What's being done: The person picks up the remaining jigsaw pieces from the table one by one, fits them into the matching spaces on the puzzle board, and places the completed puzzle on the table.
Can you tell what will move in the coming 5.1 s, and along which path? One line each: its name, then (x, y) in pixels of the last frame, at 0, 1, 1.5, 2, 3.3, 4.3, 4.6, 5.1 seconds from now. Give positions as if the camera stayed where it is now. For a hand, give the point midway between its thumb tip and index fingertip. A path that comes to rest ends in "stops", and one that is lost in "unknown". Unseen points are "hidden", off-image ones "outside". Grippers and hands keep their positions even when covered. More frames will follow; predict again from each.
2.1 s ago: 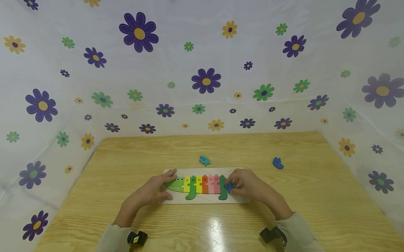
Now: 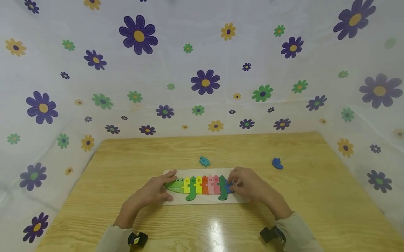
right hand: (229, 185) (222, 174) (218, 170) (216, 168) (208, 163) (205, 161) stops

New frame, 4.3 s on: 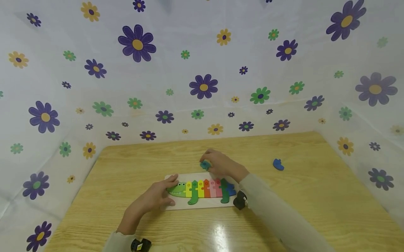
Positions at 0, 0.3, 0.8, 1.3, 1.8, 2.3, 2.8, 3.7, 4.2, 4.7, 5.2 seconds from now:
turquoise puzzle piece: (205, 165) (205, 165) (205, 163) (205, 163) (207, 162) (211, 161) (213, 160) (218, 160) (221, 161) (223, 163) (225, 165)
right hand: (206, 165) (206, 165) (204, 165) (204, 164) (206, 163) (209, 162) (212, 161) (216, 162) (220, 163) (222, 164) (225, 165)

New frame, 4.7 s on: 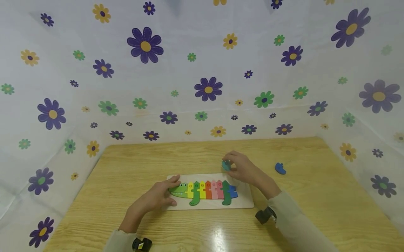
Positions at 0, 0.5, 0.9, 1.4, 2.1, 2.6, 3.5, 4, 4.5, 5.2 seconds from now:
turquoise puzzle piece: (226, 165) (228, 167) (229, 169) (231, 172) (234, 173) (237, 174) (243, 176) (248, 174) (250, 173) (252, 176)
right hand: (225, 166) (227, 167) (229, 168) (230, 171) (233, 173) (236, 174) (242, 175) (245, 173) (247, 173) (249, 175)

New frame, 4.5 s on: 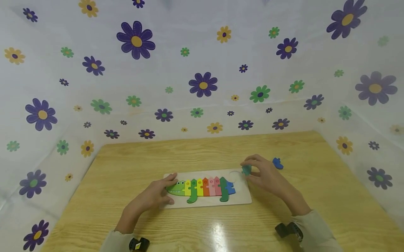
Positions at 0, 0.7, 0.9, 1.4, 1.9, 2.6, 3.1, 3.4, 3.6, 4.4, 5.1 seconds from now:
turquoise puzzle piece: (247, 169) (249, 172) (248, 172) (247, 174) (245, 175) (244, 177) (244, 178) (242, 178) (242, 179) (241, 181) (239, 182)
right hand: (244, 170) (246, 172) (246, 173) (245, 174) (244, 175) (242, 177) (242, 178) (241, 179) (240, 179) (238, 181) (237, 182)

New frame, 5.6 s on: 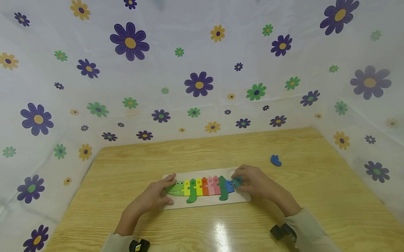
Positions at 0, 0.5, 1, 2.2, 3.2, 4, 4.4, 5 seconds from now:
right hand: (235, 182) (234, 182) (233, 183) (235, 184) (236, 181) (246, 169) (252, 164) (258, 163)

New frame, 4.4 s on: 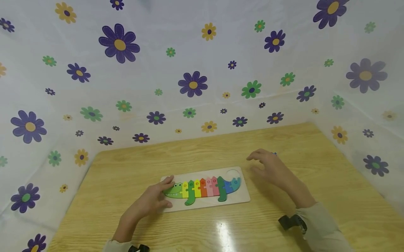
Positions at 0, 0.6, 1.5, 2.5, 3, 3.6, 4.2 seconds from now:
dark blue tail-tip puzzle piece: (275, 154) (274, 156) (273, 160) (273, 162) stops
right hand: (250, 163) (256, 161) (266, 161) (269, 163) stops

